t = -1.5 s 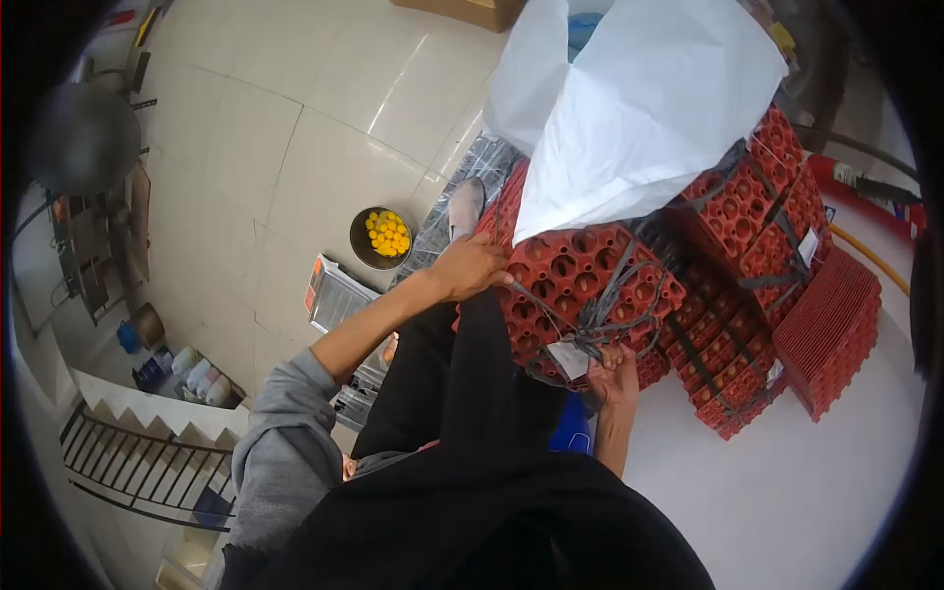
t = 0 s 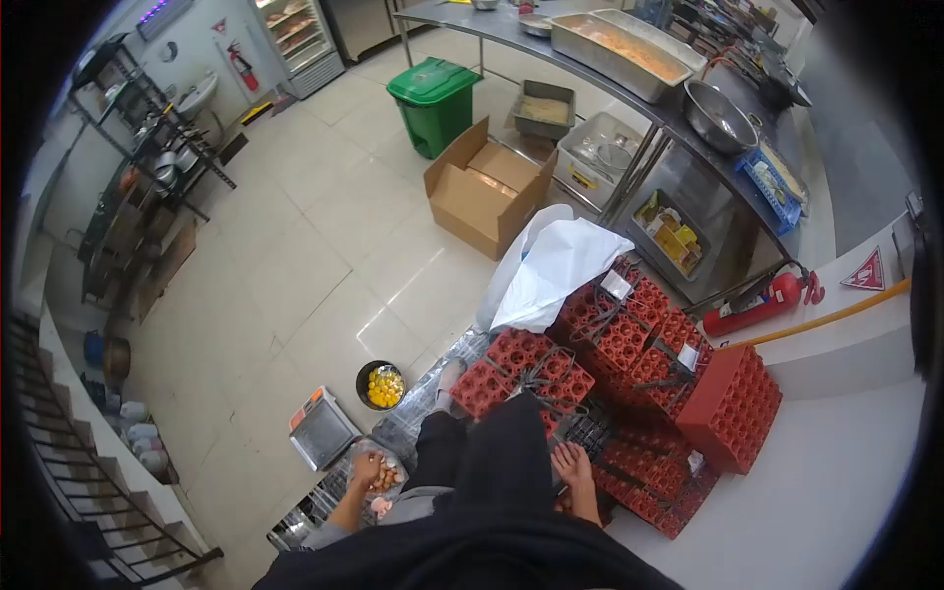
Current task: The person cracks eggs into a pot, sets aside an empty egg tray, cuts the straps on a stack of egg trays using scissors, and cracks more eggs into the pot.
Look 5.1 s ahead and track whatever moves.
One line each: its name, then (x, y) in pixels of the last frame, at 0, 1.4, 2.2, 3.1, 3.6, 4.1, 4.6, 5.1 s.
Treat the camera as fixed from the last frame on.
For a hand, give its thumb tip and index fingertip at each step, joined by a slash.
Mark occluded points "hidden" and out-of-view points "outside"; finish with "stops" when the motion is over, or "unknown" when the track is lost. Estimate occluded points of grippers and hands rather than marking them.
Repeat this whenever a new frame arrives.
left hand: (381, 451)/(378, 454) (331, 405)/(335, 413) (289, 217)/(291, 228) (319, 81)/(320, 86) (365, 26)/(364, 30) (409, 13)/(407, 16) outside outside
right hand: (578, 445)/(568, 443) (474, 343)/(474, 349) (361, 111)/(364, 114) (366, 43)/(369, 46) (420, 36)/(420, 39) (468, 0)/(469, 3) (510, 14)/(509, 17) (593, 3)/(594, 4)

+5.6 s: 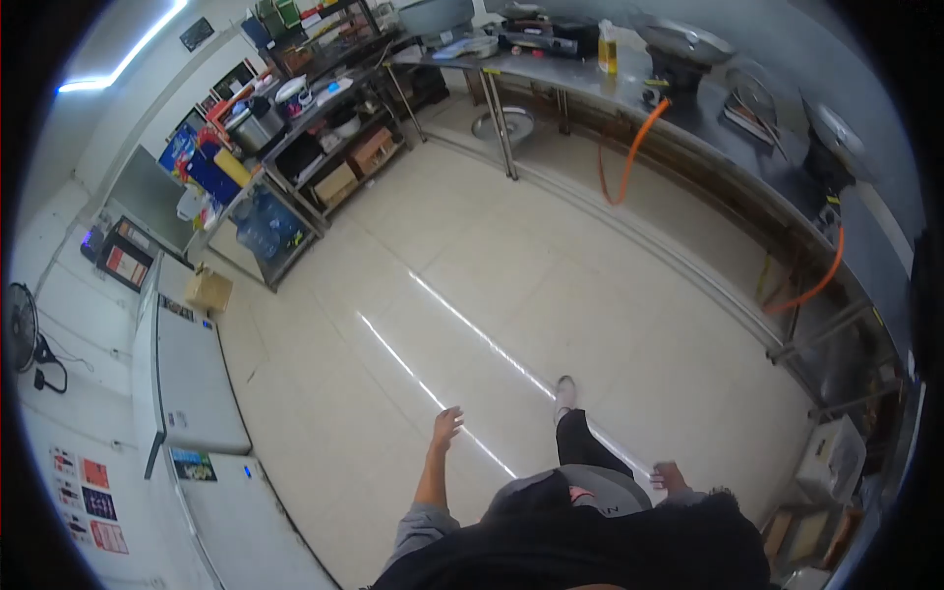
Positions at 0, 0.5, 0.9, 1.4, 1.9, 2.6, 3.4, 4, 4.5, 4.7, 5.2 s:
red-handled scissors: hidden (534, 51) (534, 51) (534, 51) (478, 81) (495, 247) outside outside hidden hidden hidden
left hand: (457, 410)/(458, 410) (447, 325)/(453, 334) (423, 220)/(426, 227) (465, 180)/(468, 190) (523, 192)/(529, 202) (626, 284)/(625, 285) (648, 450)/(641, 438) unknown
right hand: (652, 461)/(651, 465) (536, 180)/(535, 182) (508, 96)/(507, 95) (533, 58)/(534, 52) (483, 82)/(480, 80) (481, 280)/(477, 290) outside outside outside unknown

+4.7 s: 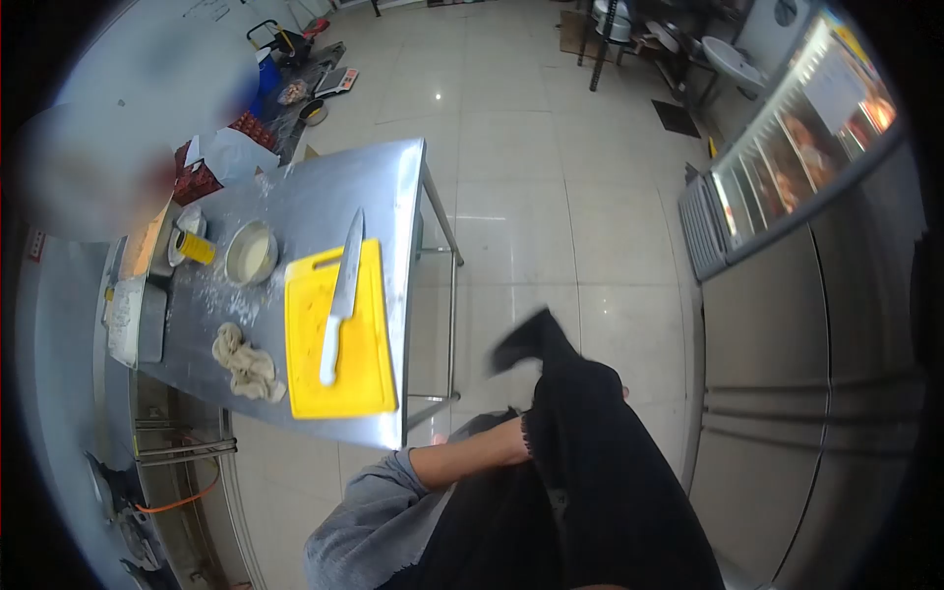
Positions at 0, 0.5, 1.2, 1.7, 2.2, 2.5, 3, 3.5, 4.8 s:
red-handled scissors: (621, 370) (627, 189) (504, 56) (365, 26) (312, 41) (287, 48) (228, 80) (219, 100) (216, 105)
large white sack: (236, 155) (236, 155) (236, 155) (236, 155) (236, 155) (220, 151) (229, 173) (248, 182) (211, 133)
left hand: (569, 365)/(573, 368) outside (458, 23)/(458, 26) (350, 93)/(353, 100) (266, 81)/(264, 85) (232, 79)/(226, 80) (216, 119)/(216, 120) (253, 133)/(252, 141) (225, 116)/(225, 116)
right hand: (619, 443)/(621, 448) (624, 213)/(630, 219) (517, 76)/(524, 82) (374, 36)/(380, 41) (324, 49)/(327, 56) (299, 56)/(304, 58) (242, 88)/(244, 89) (231, 101)/(237, 100) (230, 108)/(232, 108)

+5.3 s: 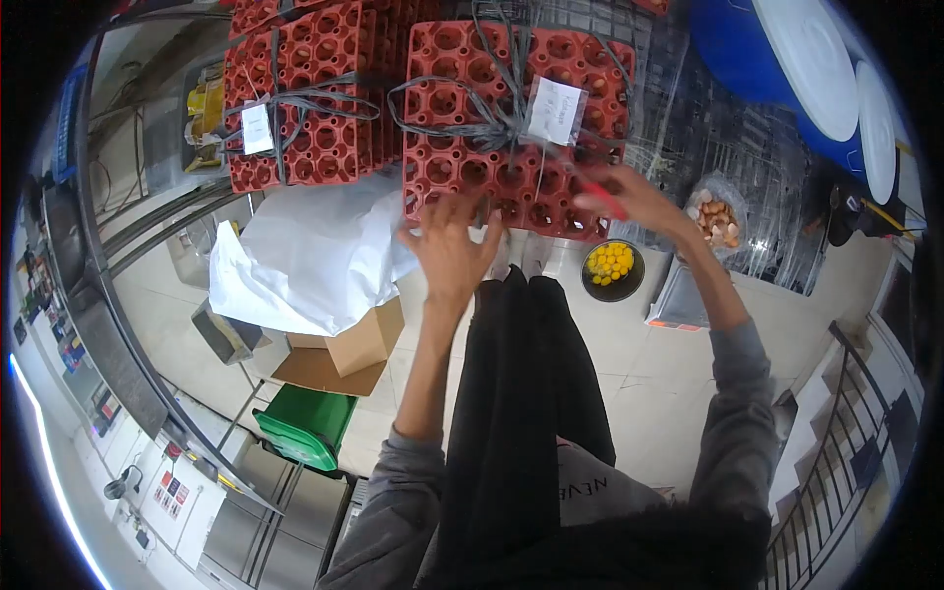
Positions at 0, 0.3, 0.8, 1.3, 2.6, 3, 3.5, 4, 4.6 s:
red-handled scissors: (587, 186) (622, 244) (576, 216) (578, 205) (584, 151) (594, 188) (607, 215) (610, 234) (627, 277)
gray strap with white label: (516, 124) (524, 118) (524, 116) (531, 114) (460, 27) (370, 50) (373, 207) (437, 249) (462, 243)
left hand: (491, 214)/(474, 194) (535, 152)/(541, 108) (520, 134)/(529, 106) (540, 133)/(554, 111) (447, 26)/(438, 29) (359, 61)/(345, 56) (405, 238)/(404, 237) (458, 284)/(455, 282) (463, 364)/(460, 359)
right hand: (576, 215)/(593, 208) (612, 241)/(613, 260) (574, 211)/(560, 238) (578, 203)/(563, 227) (567, 154)/(559, 181) (581, 190)/(574, 208) (596, 215)/(586, 229) (600, 234)/(590, 247) (615, 272)/(607, 282)

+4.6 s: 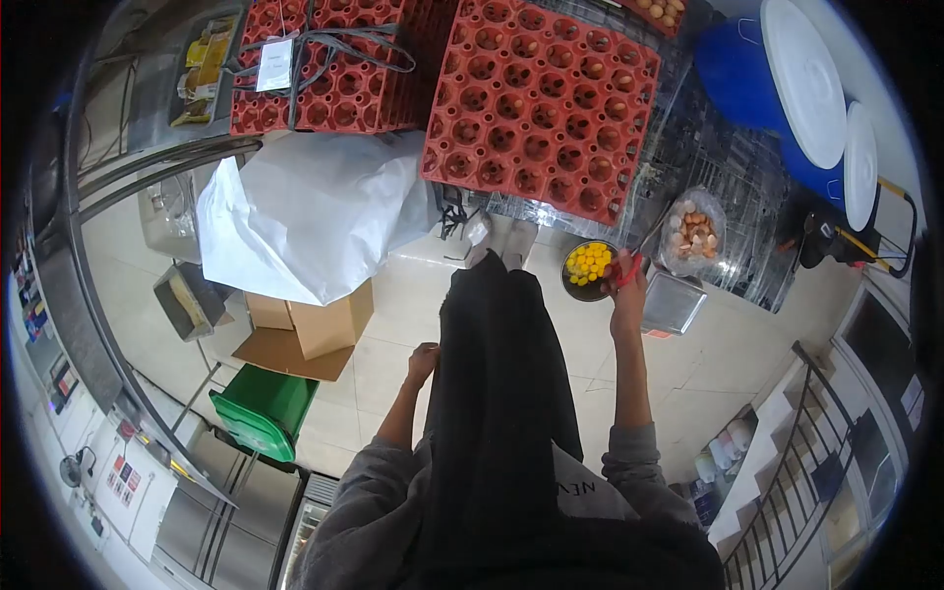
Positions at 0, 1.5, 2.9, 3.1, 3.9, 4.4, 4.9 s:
red-handled scissors: (636, 258) (684, 205) hidden hidden hidden hidden hidden
empty red egg tray: (541, 106) (557, 96) hidden hidden hidden hidden hidden
left hand: (444, 349)/(440, 345) (450, 149)/(423, 136) unknown
right hand: (625, 253)/(615, 263) (649, 208)/(654, 202) unknown

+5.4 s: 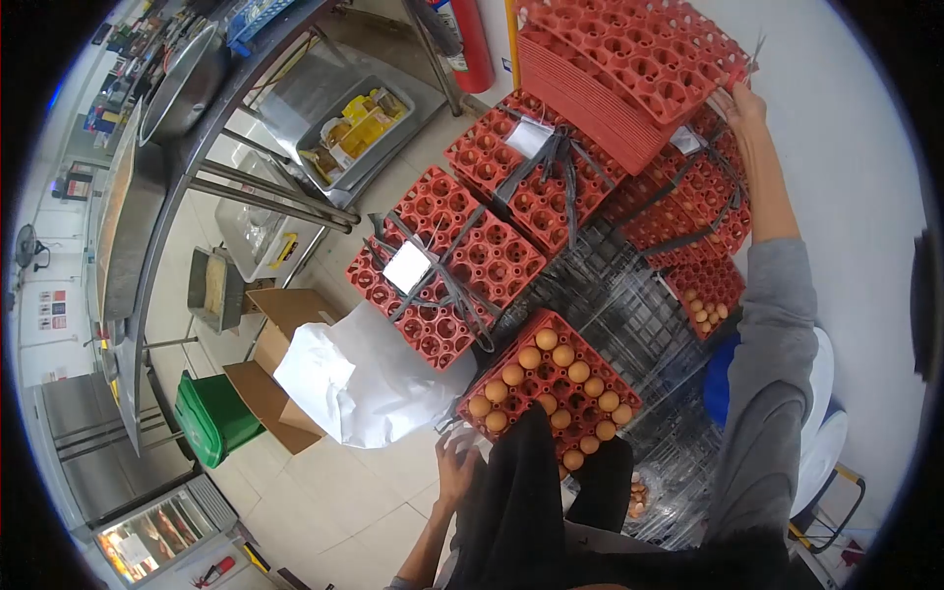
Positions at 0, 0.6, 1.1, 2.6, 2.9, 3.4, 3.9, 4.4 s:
red-handled scissors: (745, 69) (750, 80) (732, 103) (618, 457) (633, 483) (608, 578) (620, 501) (614, 464)
red tray of brown eggs: (550, 389) (550, 389) (550, 389) (546, 393) (559, 409) (565, 533) (576, 470) (575, 437)
left hand: (476, 449)/(469, 436) (482, 453)/(472, 443) (482, 459)/(473, 448) (517, 369)/(517, 366) (520, 394)/(521, 383) (538, 537)/(539, 516) (561, 463)/(557, 456) (570, 433)/(565, 428)
right hand: (722, 77)/(723, 74) (722, 80)/(735, 84) (711, 113)/(730, 121) (612, 454)/(609, 446) (623, 481)/(623, 471) (605, 575)/(602, 564) (617, 501)/(622, 497) (610, 464)/(613, 463)

